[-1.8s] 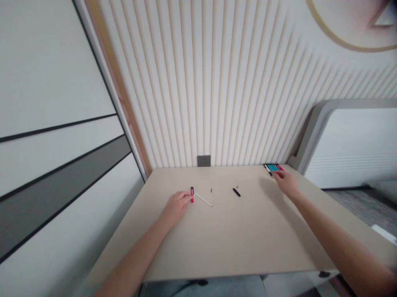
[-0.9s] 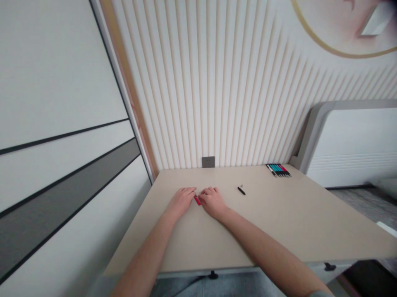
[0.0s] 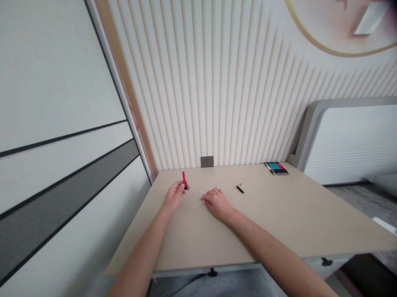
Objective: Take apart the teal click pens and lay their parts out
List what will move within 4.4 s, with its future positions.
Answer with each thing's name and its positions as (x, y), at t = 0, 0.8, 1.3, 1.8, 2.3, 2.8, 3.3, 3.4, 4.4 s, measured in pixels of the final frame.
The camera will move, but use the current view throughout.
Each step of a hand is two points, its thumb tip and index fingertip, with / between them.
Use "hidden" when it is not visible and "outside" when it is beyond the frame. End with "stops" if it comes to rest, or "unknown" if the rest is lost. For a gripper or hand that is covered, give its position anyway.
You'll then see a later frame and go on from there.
red click pen barrel: (185, 181) (197, 193) (197, 191) (196, 192) (195, 193) (195, 193) (197, 194) stops
white ink refill: (203, 194) (203, 194) (203, 194) (203, 194) (205, 197) (215, 193) stops
left hand: (184, 184)/(187, 184) (195, 195)/(196, 195) (196, 196)/(197, 194) (196, 196)/(197, 194) (193, 195)/(194, 194) (193, 194)/(194, 194) (195, 196)/(195, 196) stops
right hand: (206, 201)/(201, 201) (207, 191)/(205, 189) (207, 189)/(203, 188) (223, 185)/(219, 184) (212, 200)/(212, 201) (223, 193)/(219, 193) (221, 194)/(218, 196) (221, 194)/(217, 196) (217, 196)/(212, 192)

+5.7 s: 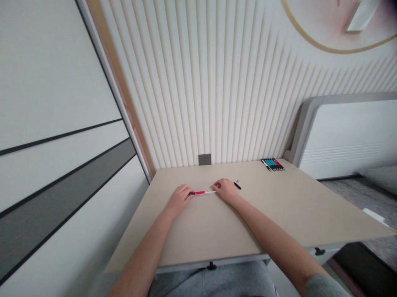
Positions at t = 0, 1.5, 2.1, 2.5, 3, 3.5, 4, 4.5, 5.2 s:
red click pen barrel: (197, 193) (199, 195) (197, 194) (198, 195) (200, 197) (200, 195) (197, 192) (198, 193) (204, 197)
black pen grip section: (238, 186) (238, 186) (238, 186) (238, 186) (238, 186) (236, 184) (224, 188) (222, 190) (215, 196)
right hand: (213, 186)/(215, 188) (220, 195)/(216, 195) (221, 193)/(217, 193) (220, 195)/(216, 195) (217, 195)/(214, 194) (238, 185)/(237, 186) (226, 189)/(223, 187) (224, 192)/(220, 191) (218, 198)/(213, 197)

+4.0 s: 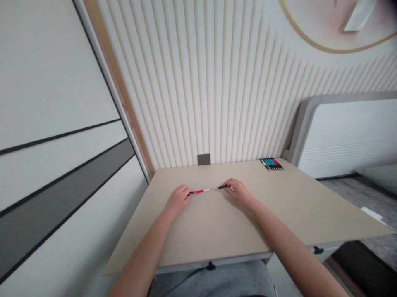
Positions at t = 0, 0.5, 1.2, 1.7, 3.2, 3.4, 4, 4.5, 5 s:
red click pen barrel: (196, 192) (197, 193) (203, 196) (203, 196) (203, 196) (204, 192) stops
black pen grip section: (223, 187) (221, 190) (215, 196) (215, 195) (213, 195) (215, 191) (215, 190) (214, 186) (216, 190)
silver pen tip cone: (236, 180) (236, 180) (236, 180) (236, 180) (236, 180) (236, 180) (229, 182) (223, 184) (221, 189)
right hand: (225, 188)/(222, 187) (223, 192)/(219, 190) (217, 198)/(212, 197) (215, 198)/(213, 193) (216, 195)/(216, 199) (218, 191)/(217, 196) (237, 181)/(236, 179) (225, 186)/(223, 185) (221, 189)/(220, 190)

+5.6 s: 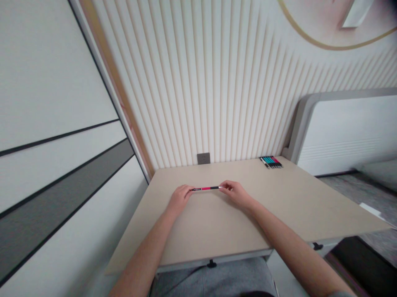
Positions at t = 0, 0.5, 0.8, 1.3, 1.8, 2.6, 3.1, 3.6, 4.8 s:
left hand: (193, 192)/(196, 190) (193, 192)/(196, 191) (195, 193)/(197, 192) (193, 192)/(196, 191) (194, 193)/(196, 192) (194, 192)/(196, 188) (196, 194)/(193, 197) (196, 195)/(191, 199) (198, 197)/(192, 200)
right hand: (220, 189)/(220, 191) (220, 190)/(219, 191) (221, 188)/(222, 194) (220, 190)/(218, 191) (220, 194)/(224, 202) (219, 192)/(217, 192) stops

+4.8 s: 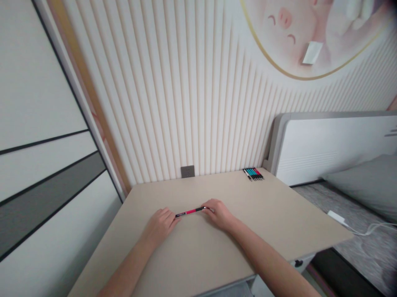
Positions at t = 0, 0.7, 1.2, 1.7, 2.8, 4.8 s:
red click pen barrel: (187, 213) (184, 207) (184, 207) (180, 209) (182, 210) (259, 170)
left hand: (179, 219)/(173, 223) (175, 206)/(175, 211) unknown
right hand: (203, 209)/(200, 210) (198, 214)/(198, 213) (200, 211)/(204, 214) (199, 215)/(200, 222) (199, 213)/(195, 214) (262, 172)/(262, 176)

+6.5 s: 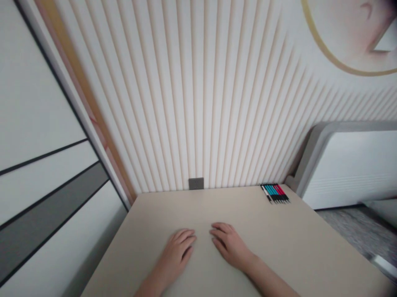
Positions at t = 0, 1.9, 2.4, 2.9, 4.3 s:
bunch of teal, red and white pens: (274, 193) (271, 190) (269, 184) (256, 190) (201, 200)
right hand: (215, 241)/(209, 234) (267, 194)/(276, 187) (268, 191)/(273, 183) (260, 199)/(256, 185) (240, 222)/(238, 216)

